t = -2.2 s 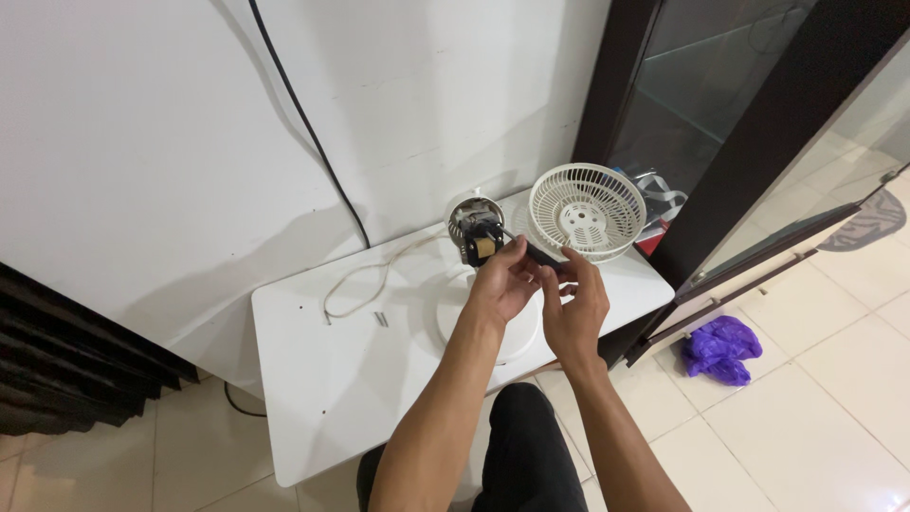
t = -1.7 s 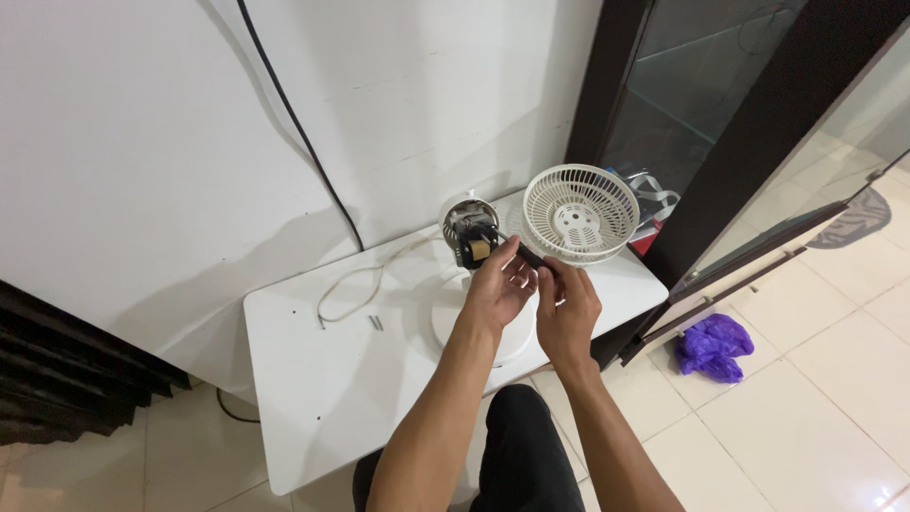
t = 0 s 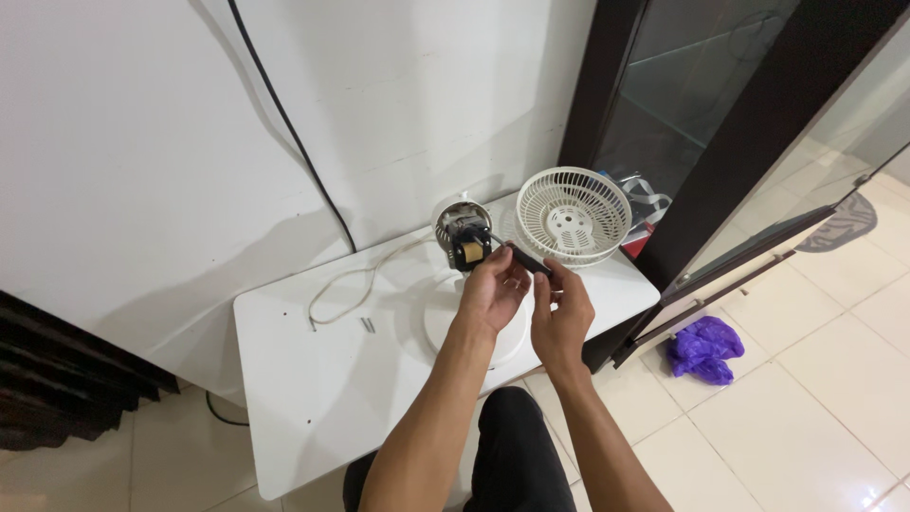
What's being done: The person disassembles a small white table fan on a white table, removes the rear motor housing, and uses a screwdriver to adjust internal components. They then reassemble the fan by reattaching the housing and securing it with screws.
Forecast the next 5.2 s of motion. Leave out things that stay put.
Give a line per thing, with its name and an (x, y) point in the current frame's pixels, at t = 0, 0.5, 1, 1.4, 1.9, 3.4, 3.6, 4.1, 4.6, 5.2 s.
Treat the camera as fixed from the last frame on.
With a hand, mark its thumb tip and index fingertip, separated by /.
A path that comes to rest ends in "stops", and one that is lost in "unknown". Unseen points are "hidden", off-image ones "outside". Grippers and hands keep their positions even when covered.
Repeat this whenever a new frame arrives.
black-handled screwdriver: (522, 259) (521, 259) (525, 261) (522, 259) (525, 260) (524, 299) (524, 325) (554, 314) (559, 294) (554, 299)
left hand: (506, 250)/(510, 247) (507, 250)/(511, 246) (508, 242)/(510, 248) (507, 250)/(511, 242) (507, 249)/(512, 243) (522, 293)/(522, 280) (516, 318)/(516, 306) (520, 329)/(520, 313) (531, 311)/(538, 293) (529, 308)/(533, 294)
right hand: (539, 274)/(548, 260) (535, 275)/(544, 261) (535, 277)/(544, 259) (535, 276)/(546, 261) (537, 278)/(548, 256) (529, 318)/(541, 298) (523, 339)/(528, 322) (555, 331)/(559, 325) (558, 312)/(564, 303) (553, 319)/(565, 302)

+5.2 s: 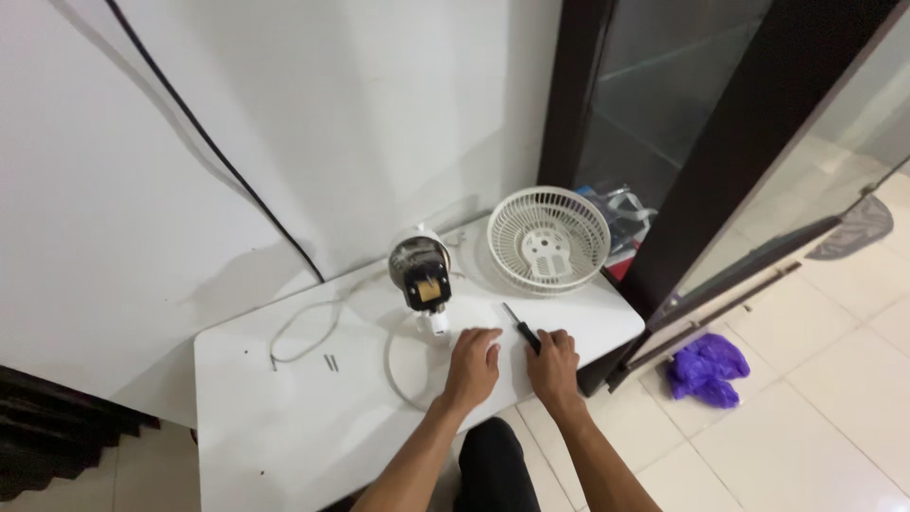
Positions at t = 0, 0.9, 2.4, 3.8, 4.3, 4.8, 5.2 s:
small black motor bracket: (424, 273) (428, 269) (427, 269) (437, 278) (444, 298) (448, 315) (440, 321)
left hand: (495, 342)/(499, 327) (411, 287)/(405, 268) (411, 297)/(403, 274) (425, 285)/(426, 275) (433, 301)/(439, 293) (437, 315)/(441, 312) (429, 319)/(434, 318)
right hand: (527, 348)/(540, 329) (454, 280)/(455, 258) (452, 269)/(452, 263) (457, 282)/(451, 270) (463, 301)/(454, 288) (463, 320)/(459, 302) (448, 328)/(448, 310)

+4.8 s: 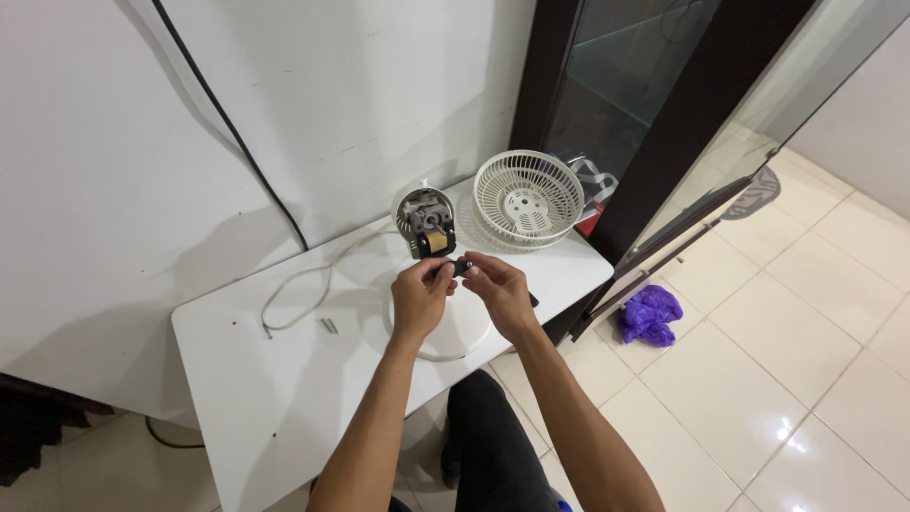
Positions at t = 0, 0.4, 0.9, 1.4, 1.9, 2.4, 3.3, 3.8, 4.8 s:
small black motor bracket: (459, 266) (451, 273) (440, 286) (435, 294) (407, 310) (367, 333) (365, 344) (367, 344) (360, 340)
left hand: (450, 266)/(451, 264) (442, 270)/(444, 271) (434, 283)/(437, 283) (425, 292)/(430, 291) (401, 314)/(404, 310) (365, 345)/(362, 339) (366, 347)/(356, 348) (364, 345)/(360, 340) (351, 353)/(351, 354)
right hand: (473, 270)/(465, 256) (459, 279)/(455, 264) (450, 287)/(444, 279) (448, 286)/(444, 279) (447, 308)/(438, 298) (382, 346)/(374, 334) (382, 351)/(372, 346) (389, 349)/(383, 343) (371, 344)/(371, 338)

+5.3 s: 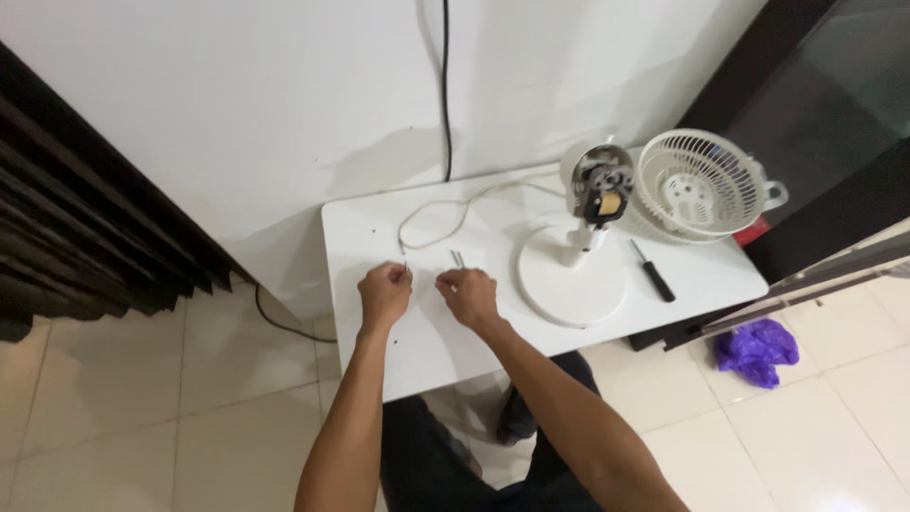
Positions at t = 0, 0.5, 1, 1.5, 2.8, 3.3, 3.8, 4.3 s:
left hand: (408, 271)/(407, 275) (397, 250)/(392, 252) (391, 247)/(391, 250) (388, 245)/(386, 253) (586, 294)/(577, 266) (593, 282)/(568, 262) (611, 265)/(554, 220) (627, 231)/(572, 199)
right hand: (438, 284)/(440, 281) (421, 268)/(422, 255) (411, 266)/(414, 249) (463, 258)/(463, 250) (598, 297)/(605, 281) (591, 299)/(599, 283) (587, 298)/(609, 268) (581, 298)/(606, 273)

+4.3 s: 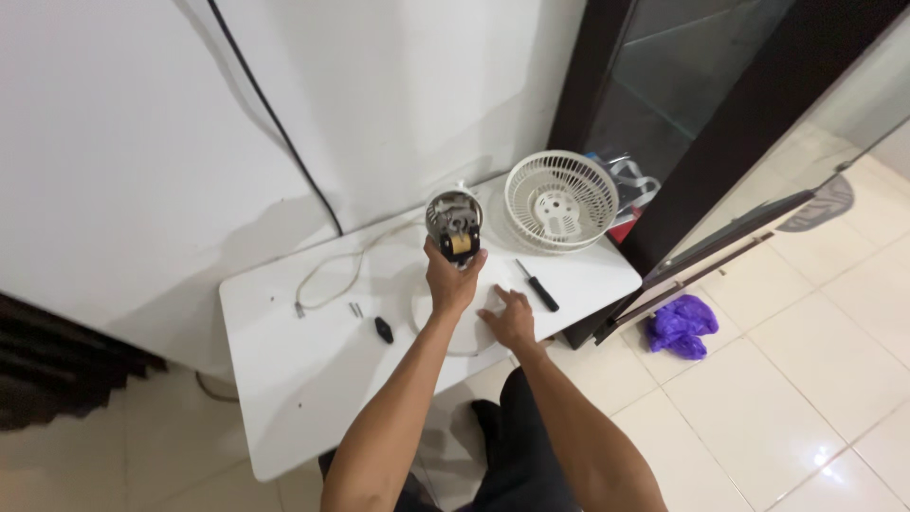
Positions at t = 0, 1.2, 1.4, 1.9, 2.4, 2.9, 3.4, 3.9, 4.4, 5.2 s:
white table fan body with motor: (458, 242) (466, 222) (467, 221) (472, 221) stops
left hand: (484, 251)/(434, 231) (473, 248)/(450, 219) (476, 247)/(439, 204) (480, 240)/(446, 188) (478, 244)/(454, 190) (476, 246)/(452, 193) (469, 244)/(451, 195) (459, 248)/(455, 197) (456, 247)/(456, 195) (484, 245)/(462, 193)
right hand: (479, 313)/(499, 285) (496, 242)/(516, 209) (485, 230)/(509, 197) (476, 242)/(507, 196) (472, 243)/(515, 198) (472, 243)/(515, 200) (472, 242)/(516, 201) (478, 242)/(516, 208) stops

